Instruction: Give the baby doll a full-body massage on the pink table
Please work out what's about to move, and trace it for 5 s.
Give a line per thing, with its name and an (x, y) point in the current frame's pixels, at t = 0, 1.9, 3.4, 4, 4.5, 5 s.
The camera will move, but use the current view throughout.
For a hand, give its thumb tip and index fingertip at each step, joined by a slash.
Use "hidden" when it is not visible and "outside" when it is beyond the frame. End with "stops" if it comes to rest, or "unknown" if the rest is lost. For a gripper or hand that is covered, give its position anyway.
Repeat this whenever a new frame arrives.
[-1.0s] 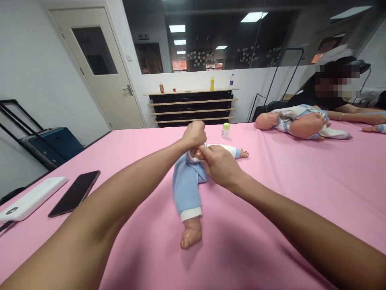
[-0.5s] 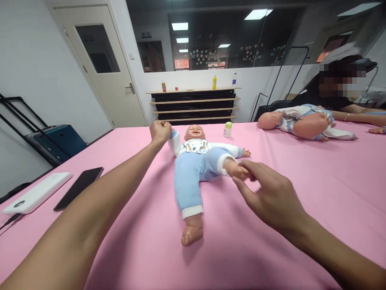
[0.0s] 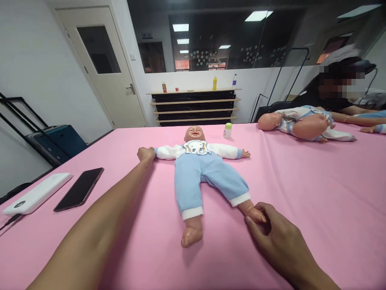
baby doll in blue and white elephant romper: (197, 160) (196, 171) stops

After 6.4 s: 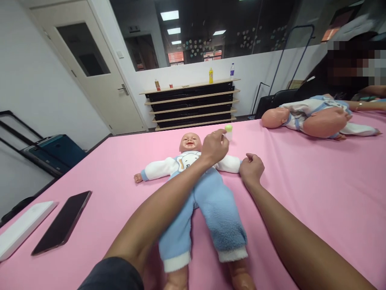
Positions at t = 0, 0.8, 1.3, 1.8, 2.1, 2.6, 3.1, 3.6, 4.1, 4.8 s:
left hand: (223, 139)/(227, 134) (141, 173)/(140, 164) (140, 163)/(141, 159) (138, 165)/(142, 161) (139, 165)/(141, 161) (140, 163)/(142, 158) (138, 164)/(143, 158) (139, 163)/(142, 160) (141, 162)/(142, 158) (137, 163)/(143, 160)
right hand: (248, 160)/(247, 155) (151, 165)/(142, 154) (139, 166)/(137, 162) (138, 165)/(139, 169) (139, 166)/(140, 170) (140, 160)/(144, 168) (138, 161)/(142, 168) (140, 164)/(141, 167) (142, 161)/(143, 166) (140, 163)/(141, 168)

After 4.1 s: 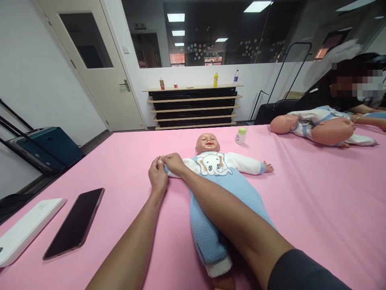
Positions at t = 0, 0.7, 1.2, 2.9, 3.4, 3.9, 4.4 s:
baby doll in blue and white elephant romper: (214, 176) (213, 176) (213, 176) (215, 176) (244, 208) (246, 233) (241, 219)
left hand: (161, 160)/(161, 156) (158, 160)/(161, 157) (162, 160)/(160, 155) (163, 167)/(159, 161) (217, 274)/(218, 255) outside/(251, 284) outside/(252, 285)

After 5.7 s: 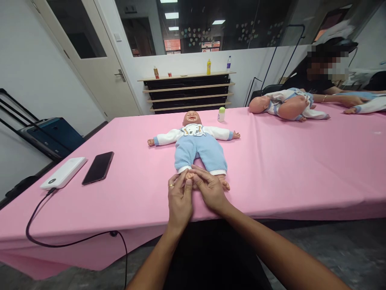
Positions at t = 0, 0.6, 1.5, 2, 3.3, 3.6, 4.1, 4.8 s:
left hand: (190, 180)/(189, 169) (189, 182)/(190, 171) (187, 180)/(189, 173) (188, 181)/(189, 171) (188, 185)/(189, 172) (187, 193)/(189, 179) (225, 182)/(229, 168) (222, 179)/(224, 169)
right hand: (194, 176)/(189, 169) (192, 181)/(187, 172) (190, 182)/(186, 173) (191, 181)/(186, 172) (193, 184)/(186, 172) (216, 195)/(219, 179) (227, 182)/(226, 177) (224, 184)/(216, 171)

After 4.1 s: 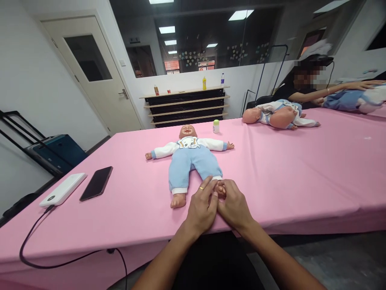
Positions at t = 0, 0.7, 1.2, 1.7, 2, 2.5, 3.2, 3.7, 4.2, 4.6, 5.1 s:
left hand: (215, 194)/(219, 180) (212, 191)/(214, 181) (210, 189)/(213, 179) (209, 188)/(213, 180) (210, 190)/(212, 180) (210, 189)/(212, 180) (210, 190)/(212, 180) (211, 191)/(214, 180) (211, 191)/(207, 176) (210, 190)/(213, 187) (209, 189)/(211, 189)
right hand: (219, 194)/(217, 188) (215, 196)/(206, 183) (215, 195)/(206, 183) (213, 195)/(206, 183) (212, 196)/(206, 183) (212, 196)/(204, 184) (212, 196)/(204, 184) (214, 196)/(208, 186) (216, 194)/(212, 182) (214, 196)/(211, 189) (216, 196)/(209, 189)

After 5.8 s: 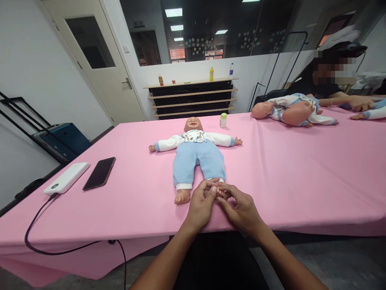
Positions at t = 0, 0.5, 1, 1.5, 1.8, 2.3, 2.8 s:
baby doll in blue and white elephant romper: (195, 145) (195, 145) (196, 145) (196, 145) (195, 143) (192, 134) (193, 137)
left hand: (217, 187)/(220, 188) (219, 188)/(220, 188) (220, 189)/(220, 188) (220, 189)/(222, 186) (220, 188)/(223, 180) (217, 193)/(222, 180) (170, 173)/(168, 170)
right hand: (221, 197)/(217, 189) (224, 195)/(217, 187) (225, 196)/(217, 188) (224, 195)/(218, 186) (226, 194)/(220, 183) (225, 196)/(216, 185) (216, 178)/(216, 167)

